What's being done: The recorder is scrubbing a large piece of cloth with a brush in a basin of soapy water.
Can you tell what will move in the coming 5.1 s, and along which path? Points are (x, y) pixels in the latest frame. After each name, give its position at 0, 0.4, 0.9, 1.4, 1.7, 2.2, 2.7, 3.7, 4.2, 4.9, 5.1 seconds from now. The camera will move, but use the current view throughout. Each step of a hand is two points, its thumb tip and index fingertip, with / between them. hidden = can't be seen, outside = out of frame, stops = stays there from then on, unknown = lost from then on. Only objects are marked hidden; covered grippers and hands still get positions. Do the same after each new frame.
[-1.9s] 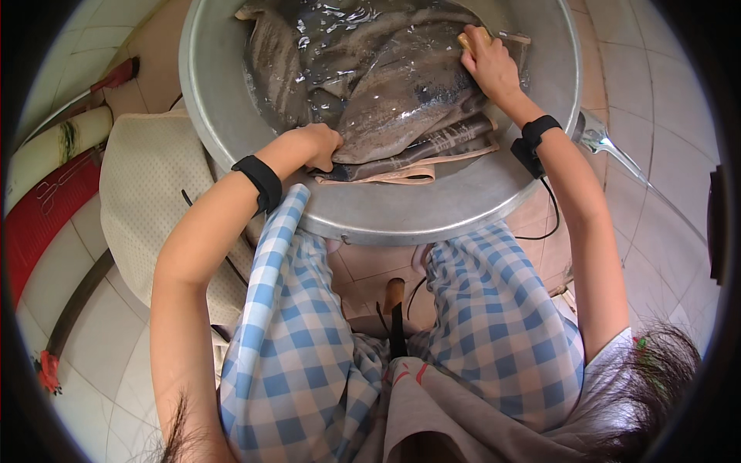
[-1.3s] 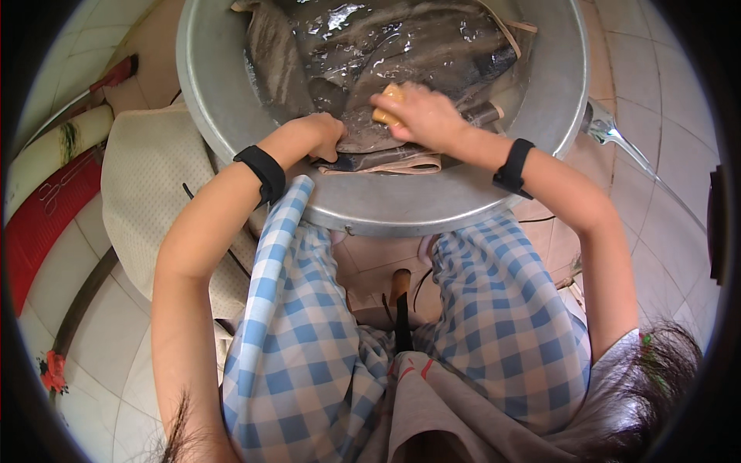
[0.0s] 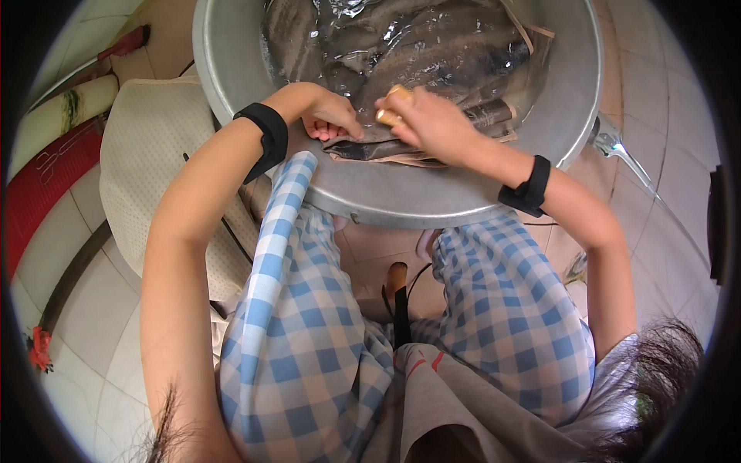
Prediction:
wooden scrub brush: (397, 108) (477, 70) (412, 113) (389, 135) (460, 86) (404, 126) (423, 100) (408, 76) (451, 33) (438, 31) (497, 17)
left hand: (367, 137)/(340, 135) (363, 145)/(350, 123) (362, 144)/(349, 120) (365, 148)/(350, 123) (369, 145)/(354, 120) (367, 145)/(348, 125) (365, 145)/(344, 129) (369, 143)/(349, 129) (369, 145)/(354, 129) (371, 145)/(353, 123) (369, 142)/(357, 123)
right hand: (402, 125)/(389, 102) (471, 85)/(462, 63) (417, 129)/(397, 116) (398, 148)/(378, 135) (460, 101)/(445, 85) (415, 140)/(398, 126) (428, 121)/(412, 103) (407, 93)/(393, 73) (447, 49)/(436, 26) (433, 44)/(420, 27) (486, 23)/(482, 2)

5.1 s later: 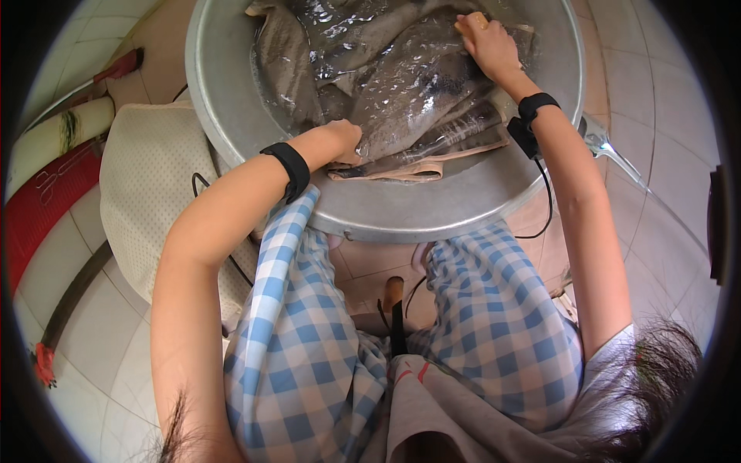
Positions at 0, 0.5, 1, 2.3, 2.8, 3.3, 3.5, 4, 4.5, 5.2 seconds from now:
wooden scrub brush: (475, 28) (371, 110) (480, 40) (379, 123) (459, 57) (416, 104) (469, 65) (383, 147) (473, 54) (430, 78)
large brown cloth: (394, 83) (389, 84) (391, 85) (388, 83) (389, 88) (384, 92) (387, 91) (386, 92) (387, 94) (381, 101)
right hand: (464, 34)/(459, 14) (373, 126)/(355, 106) (469, 53)/(464, 31) (384, 140)/(368, 117) (455, 70)/(446, 47) (420, 116)/(404, 98) (461, 77)/(453, 54) (389, 160)/(369, 142) (466, 63)/(463, 40) (431, 94)/(422, 70)

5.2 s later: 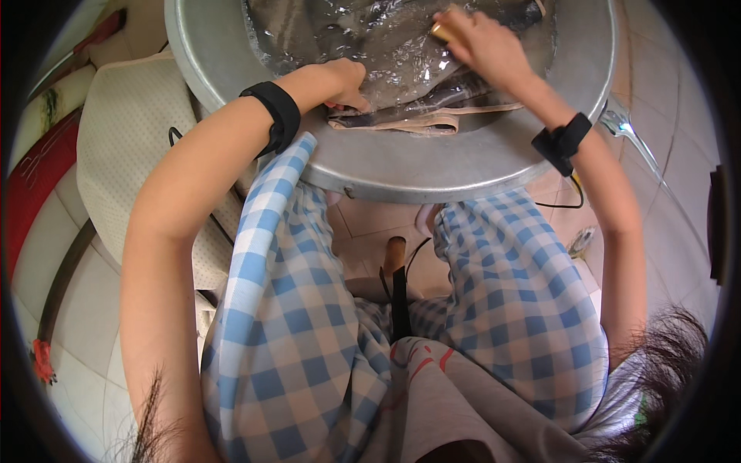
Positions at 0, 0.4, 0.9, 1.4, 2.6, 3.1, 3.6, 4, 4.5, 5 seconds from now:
wooden scrub brush: (452, 25) (475, 18) (472, 30) (473, 31) (473, 25) (391, 34) outside outside outside (383, 54)
large brown cloth: (394, 46) (389, 43) (393, 33) (389, 15) (386, 13) stops
right hand: (452, 42)/(444, 16) (478, 38)/(472, 7) (479, 55)/(465, 24) (479, 62)/(458, 14) (477, 57)/(456, 6) (411, 49)/(390, 20) (452, 6)/outside (470, 1)/outside (473, 13)/outside (398, 73)/(373, 48)

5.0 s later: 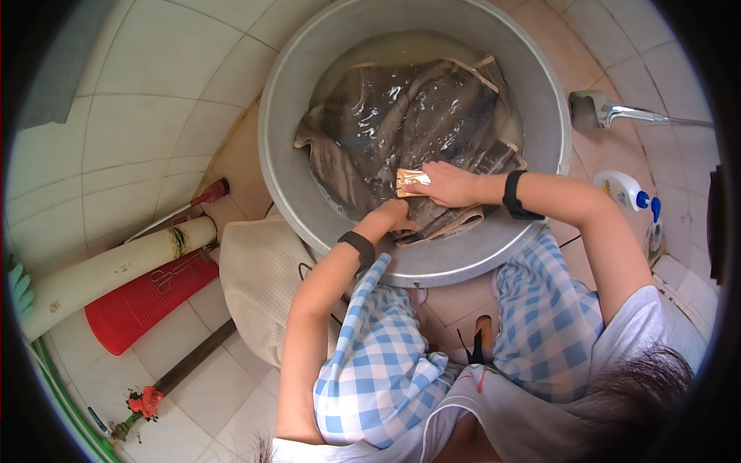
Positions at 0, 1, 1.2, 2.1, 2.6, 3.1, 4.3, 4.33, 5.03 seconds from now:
wooden scrub brush: (416, 183) (412, 160) (448, 100) (436, 144) (461, 102) (464, 120) (494, 75) (498, 70) (457, 88)
large brown cloth: (405, 147) (404, 150) (406, 148) (405, 151) (405, 148) (408, 153) (457, 248) stops
left hand: (419, 225)/(397, 227) (419, 225)/(398, 218) (420, 227)/(401, 219) (419, 226)/(398, 225) (417, 227)/(398, 223) (401, 209)/(394, 215) (293, 81)/(303, 77) (286, 77)/(297, 72) (291, 78)/(298, 71)
right hand: (432, 192)/(408, 182) (430, 161)/(409, 159) (457, 114)/(439, 101) (455, 155)/(431, 144) (472, 117)/(451, 98) (474, 134)/(456, 117) (487, 86)/(472, 59) (490, 82)/(476, 54) (449, 99)/(449, 71)

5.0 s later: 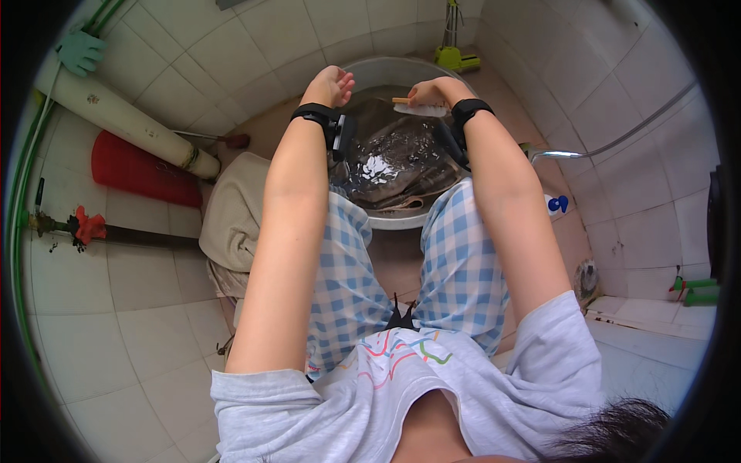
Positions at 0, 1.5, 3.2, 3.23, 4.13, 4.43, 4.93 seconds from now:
wooden scrub brush: (419, 105) (425, 113) (429, 118) (429, 118) (428, 117) (429, 118) (435, 123)
right hand: (412, 105)/(419, 99) (418, 111)/(429, 107) (427, 112)/(423, 106) (428, 113)/(422, 106) (422, 112)/(437, 111) (425, 115)/(440, 114) (432, 118)/(441, 115)

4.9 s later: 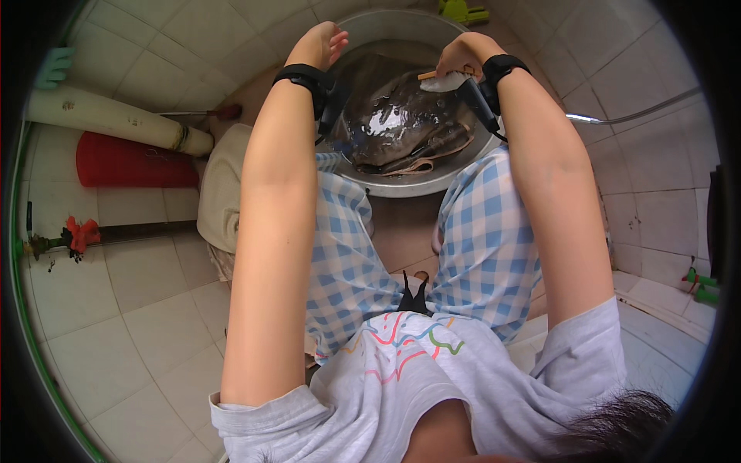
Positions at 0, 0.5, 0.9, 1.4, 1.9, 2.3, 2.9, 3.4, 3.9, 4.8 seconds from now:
wooden scrub brush: (445, 80) (473, 90) (426, 110) (394, 135) (402, 126) (414, 116) (402, 120) (382, 111) (386, 116) (445, 105)
large brown cloth: (402, 120) (402, 120) (402, 120) (390, 124) (390, 128) (386, 122) (386, 107) (380, 101) stops
left hand: (335, 27)/(337, 27) (348, 81)/(348, 82) (356, 155)/(353, 160) (364, 158)/(353, 150) (379, 160)/(371, 157) (381, 131)/(380, 135) (376, 96)/(381, 106) (362, 89)/(375, 101) (368, 88)/(370, 98) (339, 96)/(327, 98)
right hand: (441, 74)/(451, 72) (468, 85)/(476, 90) (427, 111)/(423, 98) (406, 151)/(392, 124) (399, 139)/(406, 114) (413, 128)/(417, 104) (402, 125)/(413, 111) (384, 115)/(393, 101) (386, 113)/(394, 108) (443, 113)/(452, 96)

